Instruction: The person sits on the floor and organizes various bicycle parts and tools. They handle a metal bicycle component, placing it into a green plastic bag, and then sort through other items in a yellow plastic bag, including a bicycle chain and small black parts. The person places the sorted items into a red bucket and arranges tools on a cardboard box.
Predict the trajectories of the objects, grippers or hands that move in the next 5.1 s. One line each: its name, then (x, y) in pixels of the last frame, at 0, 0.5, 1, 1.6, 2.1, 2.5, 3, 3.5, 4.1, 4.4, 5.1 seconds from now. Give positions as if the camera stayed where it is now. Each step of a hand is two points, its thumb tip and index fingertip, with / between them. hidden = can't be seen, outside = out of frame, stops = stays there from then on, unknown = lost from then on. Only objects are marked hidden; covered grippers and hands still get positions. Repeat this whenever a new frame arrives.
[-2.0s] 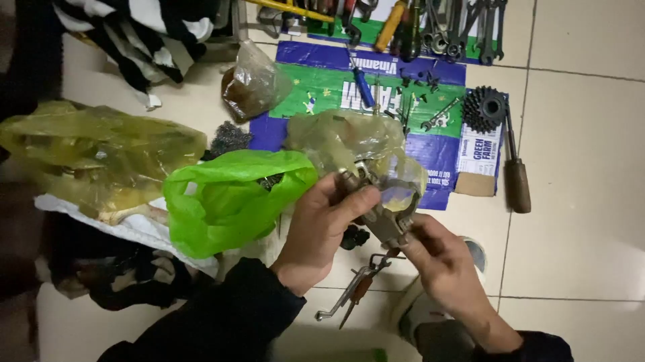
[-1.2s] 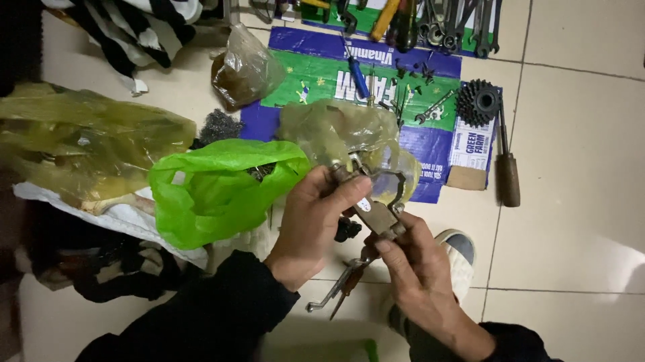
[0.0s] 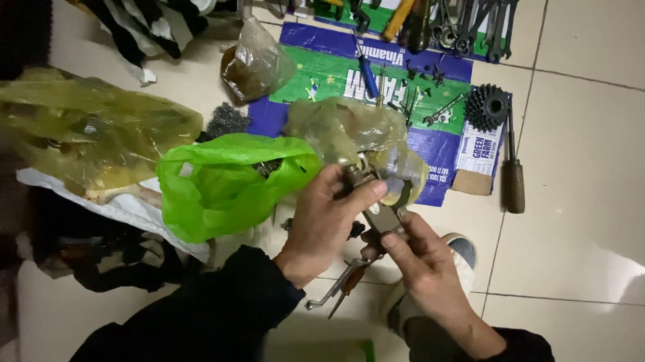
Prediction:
metal bicycle derailleur part: (377, 206) (380, 201) (380, 202) (376, 197) (368, 195) (369, 198) (366, 198) (368, 196) (374, 198) (372, 198) (368, 198)
left hand: (378, 190)/(371, 188) (377, 182)/(376, 186) (372, 186)/(377, 171) (360, 175)/(362, 170) (351, 173)/(355, 177) (353, 175)/(360, 181) (350, 177)/(357, 183) (355, 178)/(356, 181) (377, 196)/(377, 183) (376, 197)/(380, 182) (365, 185)/(374, 175)
right hand: (388, 241)/(379, 214) (401, 226)/(379, 211) (399, 232)/(388, 206) (385, 238)/(406, 204) (392, 245)/(395, 239) (386, 244)/(401, 180) (381, 241)/(388, 187) (399, 237)/(408, 192) (379, 235)/(379, 210) (371, 233)/(372, 224) (371, 248)/(381, 196)

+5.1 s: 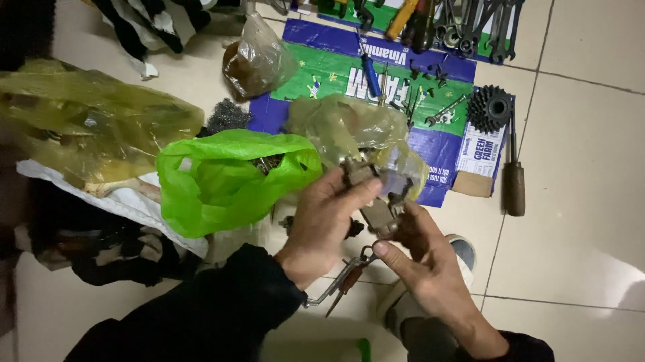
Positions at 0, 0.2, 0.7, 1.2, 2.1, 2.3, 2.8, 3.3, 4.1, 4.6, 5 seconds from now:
metal bicycle derailleur part: (374, 201) (369, 199) (376, 200) (378, 207) (371, 199) (369, 199) (363, 199) (371, 194) (377, 204) (390, 208) (398, 186)
pale yellow translucent bag of parts: (353, 134) (353, 134) (353, 134) (353, 134) (353, 134) (353, 134) (353, 134) (353, 134) (353, 134) (353, 134) (340, 135)
left hand: (371, 188)/(380, 178) (362, 180)/(375, 177) (369, 184)/(379, 180) (376, 193)/(381, 183) (368, 183)/(375, 177) (362, 183)/(370, 177) (357, 176)/(366, 176) (368, 180)/(371, 174) (379, 207)/(373, 185) (385, 219)/(378, 191) (329, 170)/(316, 134)
right hand: (375, 251)/(386, 199) (383, 257)/(407, 192) (386, 247)/(394, 218) (389, 247)/(390, 224) (392, 242)/(391, 230) (393, 246)/(404, 191) (375, 243)/(376, 211) (382, 232)/(384, 210) (373, 236)/(367, 224) (399, 247)/(390, 220) (404, 212)/(399, 203)

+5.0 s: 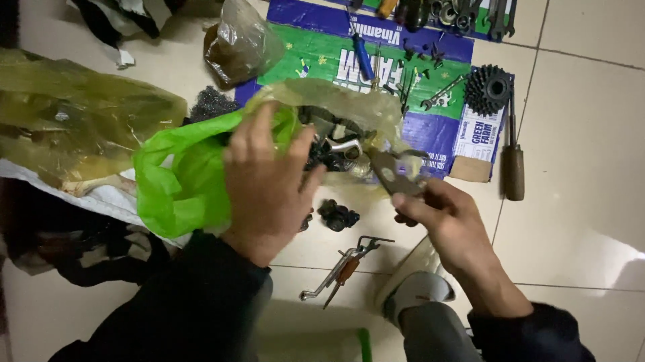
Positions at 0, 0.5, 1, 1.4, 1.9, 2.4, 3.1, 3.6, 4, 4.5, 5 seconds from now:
metal bicycle derailleur part: (395, 178) (334, 135) (333, 138) (341, 144) (324, 138) (375, 171) (385, 157) hidden hidden hidden hidden
pale yellow translucent bag of parts: (333, 126) (349, 125) (351, 125) (353, 134) (350, 121) (341, 125) (352, 137) (359, 143) (365, 140) (354, 131) (359, 132)
left hand: (324, 162)/(308, 126) (300, 144)/(300, 124) (303, 151)/(304, 122) (293, 159)/(290, 117) (300, 163)/(300, 125) (304, 160)/(314, 119) (309, 167)/(320, 127) (312, 171)/(324, 136) (300, 154)/(307, 117) (307, 161)/(318, 127) (317, 171)/(332, 140)
right hand: (402, 204)/(397, 194) (346, 158)/(350, 141) (336, 174)/(336, 140) (397, 164)/(437, 129) (322, 153)/(329, 137) (378, 185)/(376, 187) (407, 166)/(422, 157) (453, 156)/(432, 155) (449, 145)/(440, 154) (369, 144)/(377, 131) (388, 169)/(381, 167)

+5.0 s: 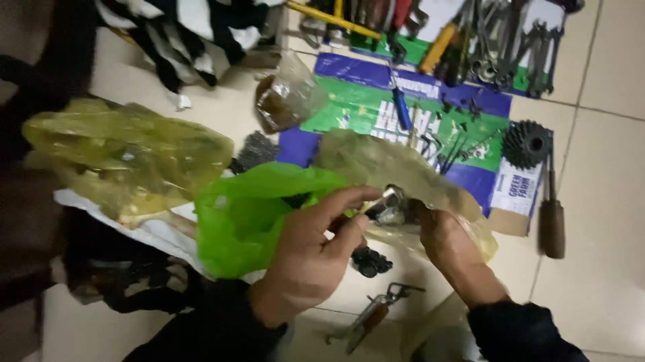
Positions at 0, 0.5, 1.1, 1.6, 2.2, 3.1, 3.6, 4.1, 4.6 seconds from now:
pale yellow translucent bag of parts: (398, 183) (400, 189) (388, 190) (390, 203) (393, 214) stops
green plastic bag: (252, 216) (252, 216) (252, 216) (252, 216) (252, 216) (283, 213) (285, 224) (288, 202) (300, 199)
bunch of wrench, screwdriver and hex key: (372, 315) (372, 315) (372, 315) (372, 315) (367, 315) (365, 291) (384, 287) hidden hidden
left hand: (362, 227)/(377, 198) (359, 227)/(374, 195) (350, 223)/(359, 190) (356, 234)/(364, 198) (356, 266)/(338, 198) (222, 226)/(223, 205) (300, 293)/(310, 275) (295, 276)/(284, 216) (271, 262)/(280, 255)
right hand: (421, 214)/(414, 210) (415, 228)/(423, 213) (361, 206)/(370, 181) (378, 286)/(384, 248) (388, 315)/(357, 299) (355, 280)/(358, 248) (295, 270)/(287, 214) (294, 245)/(293, 217) (291, 268)/(333, 182)

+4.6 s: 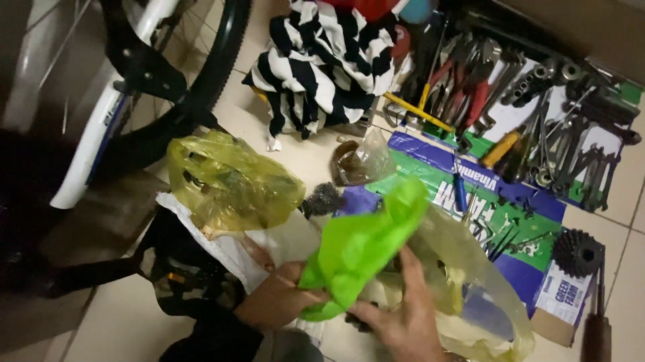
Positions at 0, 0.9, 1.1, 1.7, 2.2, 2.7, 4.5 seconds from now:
green plastic bag: (361, 249) (384, 253) (352, 242) (367, 235) (366, 248) (391, 290) (383, 242)
left hand: (325, 299)/(332, 296) (377, 301)/(375, 271) (350, 275)/(349, 268) (355, 262)/(370, 251) (363, 287)/(378, 269) (385, 339)/(372, 275) (363, 239)/(372, 205)
right hand: (345, 307)/(393, 241) (354, 319)/(353, 282) (352, 324)/(358, 296) (374, 325)/(389, 285) (368, 357)/(382, 286) (397, 297)/(399, 279) (387, 301)/(401, 229)

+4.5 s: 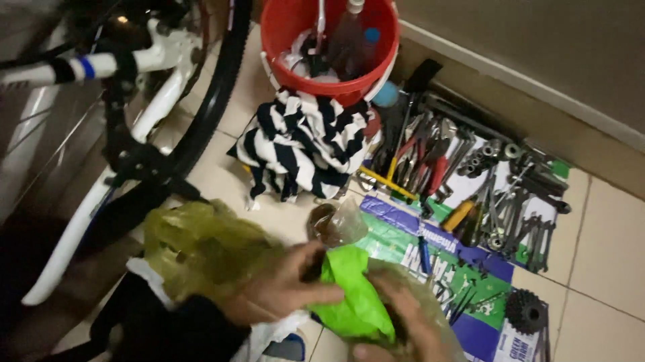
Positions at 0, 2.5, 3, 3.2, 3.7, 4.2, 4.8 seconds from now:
green plastic bag: (353, 297) hidden (331, 66) stops
clear bag of brown grease: (337, 222) (332, 226) (331, 223) (330, 234) (372, 249) (440, 249) (432, 248)
left hand: (335, 295)/(343, 260) (328, 252)/(312, 222) (344, 238)/(326, 237) (341, 246)/(325, 242) (379, 264)/(379, 249) (378, 256)/(376, 220) (375, 259)/(386, 242)

